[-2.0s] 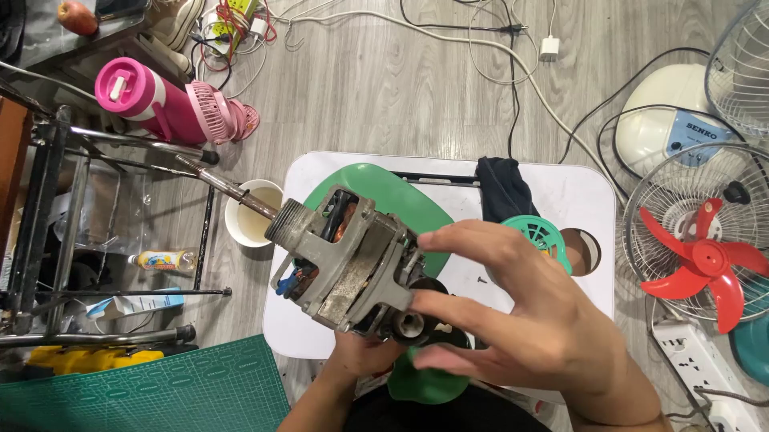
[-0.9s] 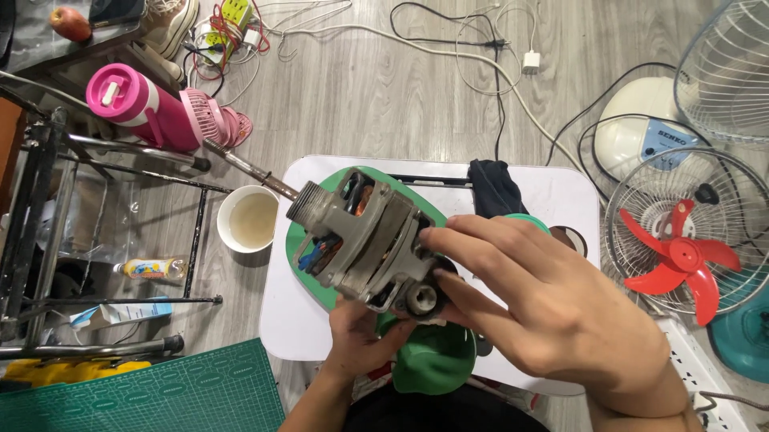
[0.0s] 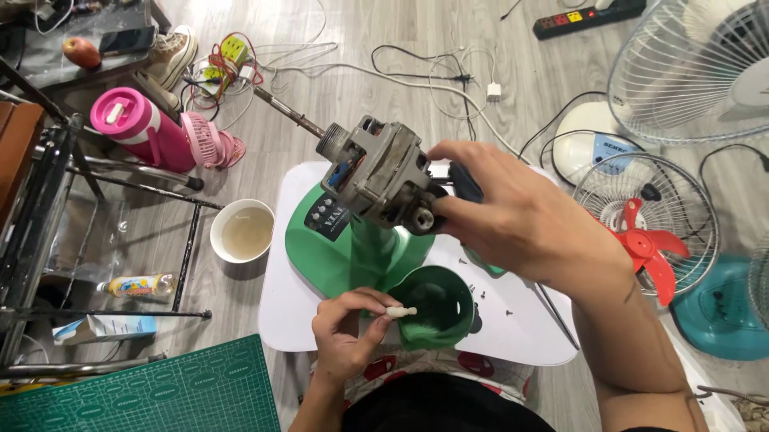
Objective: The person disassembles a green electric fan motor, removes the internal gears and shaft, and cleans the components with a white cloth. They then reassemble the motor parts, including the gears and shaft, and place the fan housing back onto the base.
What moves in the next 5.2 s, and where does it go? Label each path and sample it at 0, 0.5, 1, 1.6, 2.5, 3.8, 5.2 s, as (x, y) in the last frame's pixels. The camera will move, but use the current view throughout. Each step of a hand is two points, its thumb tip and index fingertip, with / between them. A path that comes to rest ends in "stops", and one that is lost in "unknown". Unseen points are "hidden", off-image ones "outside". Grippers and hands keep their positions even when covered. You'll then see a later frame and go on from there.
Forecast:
white plastic shaft: (400, 312) (394, 315) (395, 321) (399, 323) (488, 399) (464, 361) hidden
left hand: (392, 322)/(382, 314) (385, 325)/(378, 317) (386, 330)/(379, 322) (392, 332)/(382, 323) (465, 384)/(474, 371) (447, 365)/(458, 346) (466, 349)/(483, 342)
right hand: (445, 222)/(441, 207) (443, 220)/(441, 201) (446, 214)/(443, 195) (471, 255)/(481, 231) (508, 296)/(502, 280) (454, 273)/(449, 270) (511, 309)/(507, 292)

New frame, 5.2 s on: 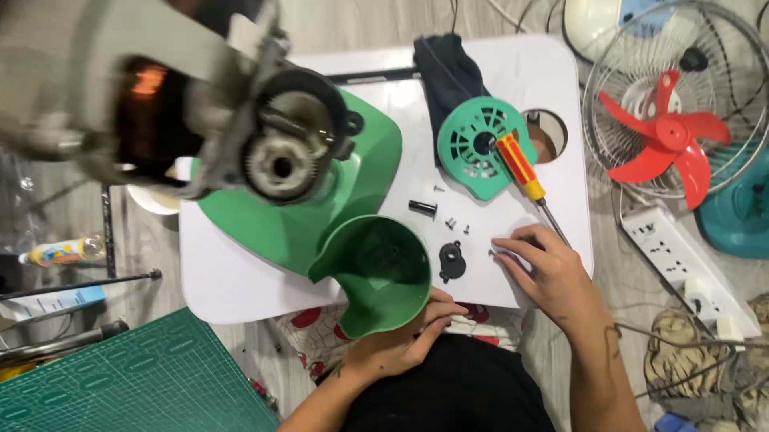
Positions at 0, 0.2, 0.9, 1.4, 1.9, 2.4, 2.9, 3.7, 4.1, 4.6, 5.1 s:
white plastic shaft: hidden hidden (457, 305) (482, 327) (497, 288) (504, 310) (506, 296) (469, 306) (468, 300) (462, 296) (470, 291)
black gearbox cover: (451, 260) (451, 260) (453, 258) (502, 262) (522, 257) (471, 271) (475, 269) (467, 268) stops
left hand: (443, 320)/(463, 311) (445, 318)/(465, 311) (442, 310)/(456, 288) (459, 332)/(467, 315) (475, 311)/(474, 295) (474, 326)/(459, 322) (475, 345)/(477, 349) (462, 338)/(435, 339) (467, 348)/(447, 352) (458, 343)/(444, 347) (445, 336)/(449, 340)
right hand: (498, 265)/(494, 244) (496, 255)/(489, 247) (453, 282)/(455, 231) (489, 288)/(494, 243) (577, 268)/(503, 238) (499, 354)/(492, 270) (496, 351)/(508, 262) (494, 347)/(507, 245) (498, 338)/(490, 249) (503, 323)/(487, 250) (501, 332)/(488, 266)

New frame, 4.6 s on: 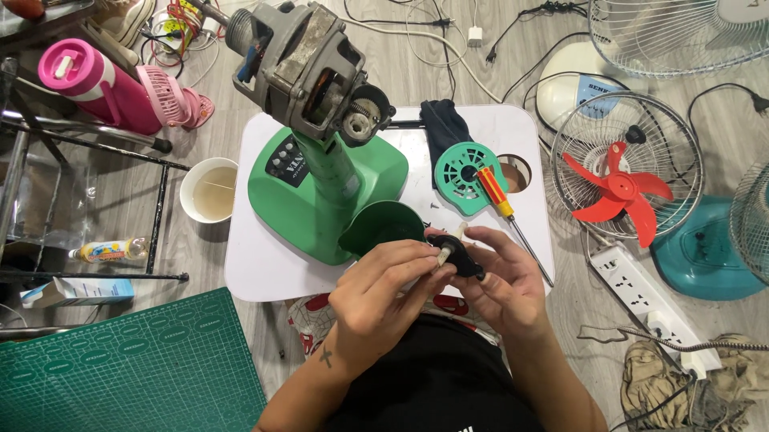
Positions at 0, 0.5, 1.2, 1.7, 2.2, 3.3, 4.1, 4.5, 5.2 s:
white plastic shaft: (451, 246) (456, 240) (462, 245) (475, 188) (386, 105) (374, 115) hidden hidden hidden
black gearbox cover: (458, 256) (458, 257) (457, 258) (461, 205) (375, 121) (365, 126) (368, 130) (362, 127) (361, 127)
left hand: (446, 268)/(435, 259) (437, 265)/(439, 257) (440, 266)/(432, 254) (441, 212)/(431, 206) (374, 147)/(355, 131) (341, 174)/(300, 150) (386, 152)/(355, 131) (377, 146)/(352, 130) (378, 147)/(351, 129)
right hand: (483, 278)/(471, 227) (481, 282)/(471, 234) (471, 298)/(467, 250) (466, 240)/(467, 189) (392, 166)/(372, 125) (399, 146)/(383, 140) (373, 131)/(362, 112) (368, 125)/(354, 119) (368, 123)/(357, 118)

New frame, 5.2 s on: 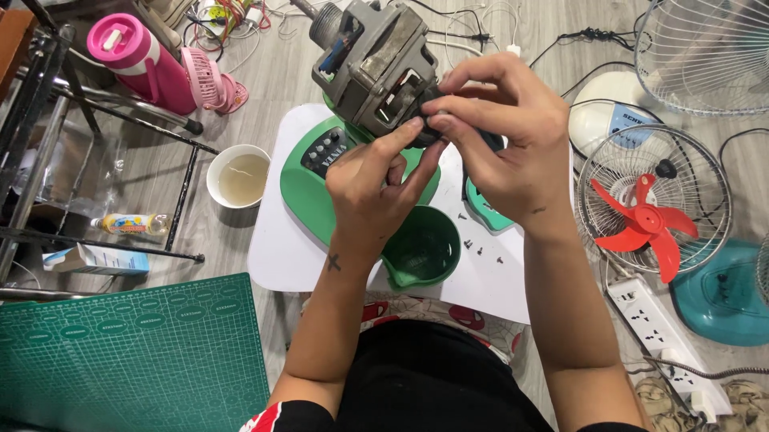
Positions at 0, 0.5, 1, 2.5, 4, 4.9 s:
white plastic shaft: hidden (435, 117) (459, 101) (523, 163) (512, 181) (515, 188)
black gearbox cover: (427, 122) (431, 121) (447, 106) (527, 161) (514, 180) (520, 188)
white plastic gear with hollow hub: (421, 129) (421, 129) (421, 129) (423, 149) (427, 124) (426, 133)
left hand: (434, 145)/(416, 124) (433, 144)/(412, 117) (429, 146)/(400, 109) (418, 161)/(421, 141) (396, 133)/(420, 81) (418, 119)/(430, 102)
right hand: (437, 119)/(428, 113) (444, 113)/(435, 101) (466, 94)/(460, 86) (552, 147)/(546, 146) (535, 169)/(529, 168) (537, 176)/(532, 173)

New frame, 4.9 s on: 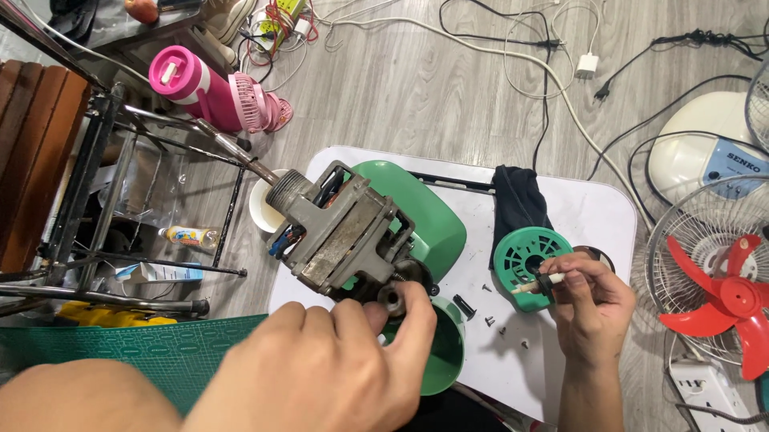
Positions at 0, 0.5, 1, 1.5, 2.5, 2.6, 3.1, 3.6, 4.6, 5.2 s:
white plastic shaft: (538, 283) (537, 286) (540, 288) (538, 287) (536, 289) (537, 289) (537, 290) (527, 306) (461, 320) hidden
black gearbox cover: (544, 284) (542, 286) (543, 287) (542, 286) (543, 288) (544, 288) (544, 289) (532, 306) hidden hidden
white plastic gear with hollow hub: (392, 299) (393, 280) (392, 279) (393, 280) (390, 275) (391, 275) (392, 273) (400, 301) stops
left hand: (371, 308)/(391, 280) (352, 315)/(380, 266) (348, 318)/(366, 284) (352, 324)/(371, 281) (355, 322)/(378, 257) (359, 318)/(374, 270) (362, 314)/(377, 259) (435, 413)/(438, 370) (435, 341)/(445, 319) (442, 344)/(450, 315)
right hand: (567, 275)/(563, 269) (568, 277)/(561, 272) (572, 280)/(563, 273) (569, 278)/(562, 272) (567, 281)/(562, 273) (567, 281)/(561, 273) (569, 281)/(561, 273) (563, 296)/(555, 290) (428, 333)/(437, 290) (432, 317)/(433, 284)

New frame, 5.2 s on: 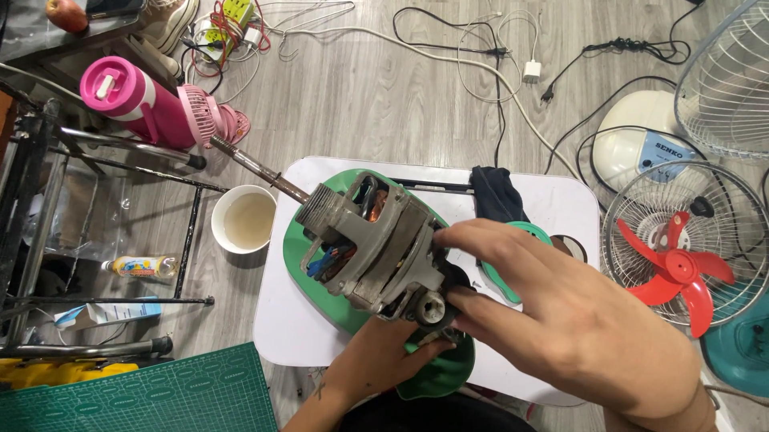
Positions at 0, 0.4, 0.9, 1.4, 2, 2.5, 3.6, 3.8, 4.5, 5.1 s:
white plastic shaft: hidden hidden hidden (421, 329) (455, 373) (549, 404) (518, 331) (516, 328) (520, 331) (578, 316)
black gearbox cover: hidden hidden hidden (419, 323) (449, 369) (539, 394) (525, 343) (529, 343) (531, 346) (539, 361)
left hand: (443, 347)/(445, 318) (438, 345)/(440, 312) (430, 334)/(424, 326) (415, 341)/(413, 326) (443, 386)/(446, 373) (534, 413)/(537, 397) (517, 338)/(517, 325) (521, 340)/(522, 324) (518, 339)/(524, 327) (530, 368)/(536, 335)
right hand: (459, 319)/(458, 285) (461, 315)/(455, 293) (451, 317)/(448, 288) (453, 319)/(447, 304) (521, 370)/(517, 348) (542, 410)/(527, 370) (541, 342)/(542, 336) (542, 341)/(550, 326) (532, 336)/(531, 326) (577, 330)/(577, 306)

